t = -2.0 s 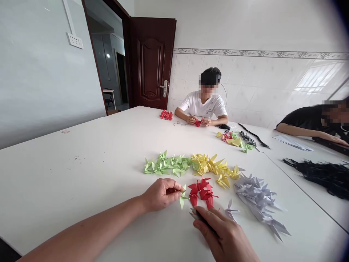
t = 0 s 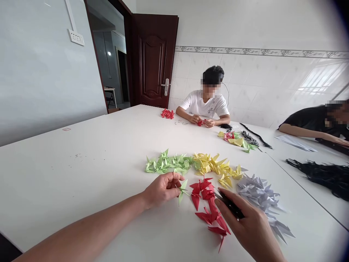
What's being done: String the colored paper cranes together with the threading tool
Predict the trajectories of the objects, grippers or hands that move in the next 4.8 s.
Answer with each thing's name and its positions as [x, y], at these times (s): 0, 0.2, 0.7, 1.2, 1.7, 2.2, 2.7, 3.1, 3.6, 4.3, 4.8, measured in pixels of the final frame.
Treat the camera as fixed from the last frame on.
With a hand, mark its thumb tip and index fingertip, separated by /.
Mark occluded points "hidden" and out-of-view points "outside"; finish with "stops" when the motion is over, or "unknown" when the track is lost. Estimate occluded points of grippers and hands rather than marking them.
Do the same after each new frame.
black thread snips: [230, 205] [232, 204] [210, 219] [217, 217] [211, 222] [221, 214] [222, 214] [222, 213] [222, 217] [216, 227] [224, 216]
green paper crane: [182, 190] [179, 185] [191, 198] [191, 195] [190, 194] [192, 204] [191, 209] [191, 205] [190, 199] [190, 205] [187, 197]
left hand: [181, 194]/[185, 182] [177, 186]/[182, 176] [190, 199]/[191, 189] [189, 199]/[190, 186] [190, 198]/[191, 186] [192, 208]/[198, 203] [191, 213]/[199, 205] [194, 216]/[199, 202] [192, 208]/[193, 193] [197, 214]/[196, 200] [194, 207]/[192, 188]
right hand: [220, 200]/[217, 193] [221, 199]/[219, 192] [204, 220]/[197, 206] [207, 217]/[204, 204] [203, 223]/[199, 214] [211, 212]/[207, 202] [212, 210]/[208, 202] [213, 209]/[207, 201] [209, 215]/[206, 204] [210, 222]/[200, 217] [211, 211]/[208, 205]

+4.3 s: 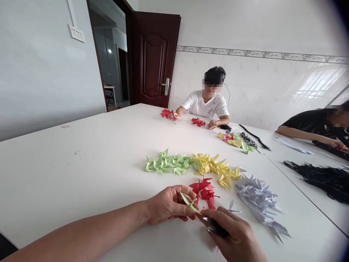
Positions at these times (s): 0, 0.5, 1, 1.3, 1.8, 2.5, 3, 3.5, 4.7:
black thread snips: [215, 227] [223, 216] [231, 208] [234, 207] [235, 206] [226, 223] [219, 225] [232, 210] [229, 206]
green paper crane: [190, 205] [187, 197] [175, 171] [165, 171] [162, 170] [158, 169] [158, 169] hidden hidden
green paper crane: hidden hidden hidden hidden hidden [200, 204] [194, 207] [170, 171] [163, 175]
left hand: [196, 214]/[195, 200] [193, 207]/[191, 188] [181, 179]/[179, 168] [167, 178]/[172, 161] [176, 173]/[179, 161] [188, 203]/[196, 190] [194, 211]/[198, 202] [176, 178]/[175, 162] [159, 162]/[166, 156]
right hand: [209, 222]/[200, 217] [210, 211]/[207, 205] [219, 204]/[219, 205] [223, 201]/[222, 202] [223, 198]/[222, 201] [206, 213]/[205, 213] [203, 218]/[200, 216] [218, 205]/[217, 202] [215, 202]/[216, 195]

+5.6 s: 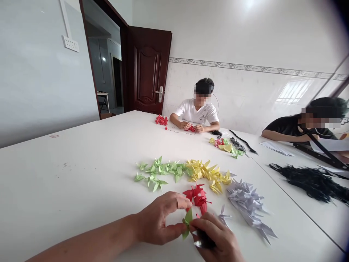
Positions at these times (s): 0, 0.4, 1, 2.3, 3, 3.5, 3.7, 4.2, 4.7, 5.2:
black thread snips: [204, 237] [210, 233] [211, 220] [213, 218] [205, 227] [207, 227] [208, 225] stops
green paper crane: [188, 222] [184, 220] [183, 215] [183, 205] [183, 209] [184, 211] [183, 208] [175, 201] stops
left hand: [184, 231]/[194, 209] [182, 222]/[192, 209] [183, 221]/[184, 199] [180, 211]/[186, 206] [182, 206]/[184, 211] [182, 208]/[183, 212] [180, 208]/[183, 209] [175, 203]/[181, 201] [155, 181]/[165, 176] [155, 180]/[165, 178]
right hand: [198, 232]/[189, 227] [195, 227]/[193, 213] [201, 217]/[198, 205] [201, 215]/[199, 204] [198, 225]/[192, 211] [199, 224]/[190, 215] [199, 222]/[193, 213] stops

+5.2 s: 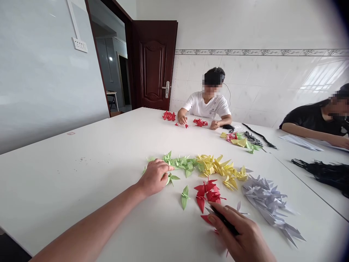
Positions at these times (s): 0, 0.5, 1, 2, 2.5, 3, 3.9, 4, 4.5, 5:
black thread snips: [224, 220] [223, 218] [227, 215] [235, 208] [229, 217] [235, 209] [231, 227] [230, 228] [226, 230] [228, 232]
green paper crane: [172, 178] [177, 178] [182, 179] [176, 182] stops
green paper crane: [152, 159] [152, 159] [152, 159] [152, 159] [152, 159] [150, 162] [202, 211] [201, 212] [201, 217] [204, 216]
left hand: [165, 173]/[175, 172] [170, 178]/[176, 178] [175, 180]/[176, 180] [173, 179]/[179, 177] [147, 154]/[152, 152] [146, 161]/[151, 158] [192, 205]/[203, 207] [193, 207]/[203, 210] [197, 213]/[206, 212] [198, 218]/[207, 205]
right hand: [212, 216]/[207, 205] [212, 216]/[206, 205] [216, 210]/[211, 202] [219, 205]/[220, 198] [218, 222]/[214, 204] [221, 207]/[222, 200] [217, 220]/[209, 213] [217, 221]/[208, 215] [212, 223]/[206, 218] [208, 224]/[207, 203]

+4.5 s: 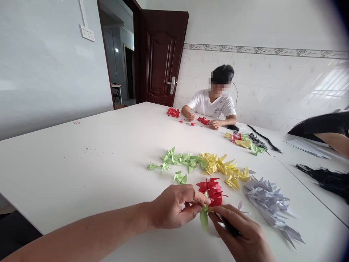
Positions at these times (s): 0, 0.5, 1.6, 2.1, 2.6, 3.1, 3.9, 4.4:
black thread snips: [228, 226] [230, 228] [232, 229] [232, 228] [232, 233] [232, 230] [241, 217] [248, 213]
green paper crane: [205, 211] [208, 210] [211, 211] [213, 212] [212, 217] [193, 186] [160, 158] hidden
left hand: [201, 208]/[210, 207] [202, 212]/[212, 200] [207, 219]/[214, 205] [205, 217]/[216, 204] [204, 221]/[215, 205] [188, 189]/[197, 184] [152, 152]/[159, 148] [178, 158]/[183, 161]
right hand: [215, 219]/[209, 213] [210, 219]/[210, 199] [217, 221]/[212, 211] [212, 220]/[211, 215] [212, 222]/[209, 220] [213, 222]/[211, 210] [226, 208]/[222, 203] [234, 203]/[229, 199]

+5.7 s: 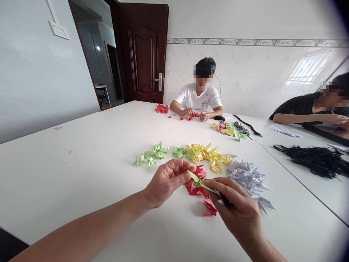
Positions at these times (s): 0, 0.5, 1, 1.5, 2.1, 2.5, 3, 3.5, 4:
black thread snips: [224, 199] [221, 201] [229, 205] [221, 203] [214, 203] [213, 204] [214, 202] [213, 201] [221, 192]
green paper crane: [200, 183] [198, 184] [195, 181] [195, 184] [197, 193] [198, 193] [196, 191] [196, 189] [173, 163]
left hand: [192, 176]/[191, 168] [196, 182]/[191, 175] [193, 186]/[192, 180] [194, 191]/[192, 175] [194, 199]/[196, 179] [195, 199]/[197, 183] [194, 194]/[197, 181] [194, 191]/[196, 182] [171, 163]/[175, 161]
right hand: [214, 191]/[205, 185] [210, 192]/[203, 188] [214, 193]/[207, 186] [205, 195]/[200, 183] [196, 201]/[193, 188] [195, 199]/[193, 190] [198, 197]/[195, 185] [196, 195]/[192, 185] [210, 184]/[204, 173]

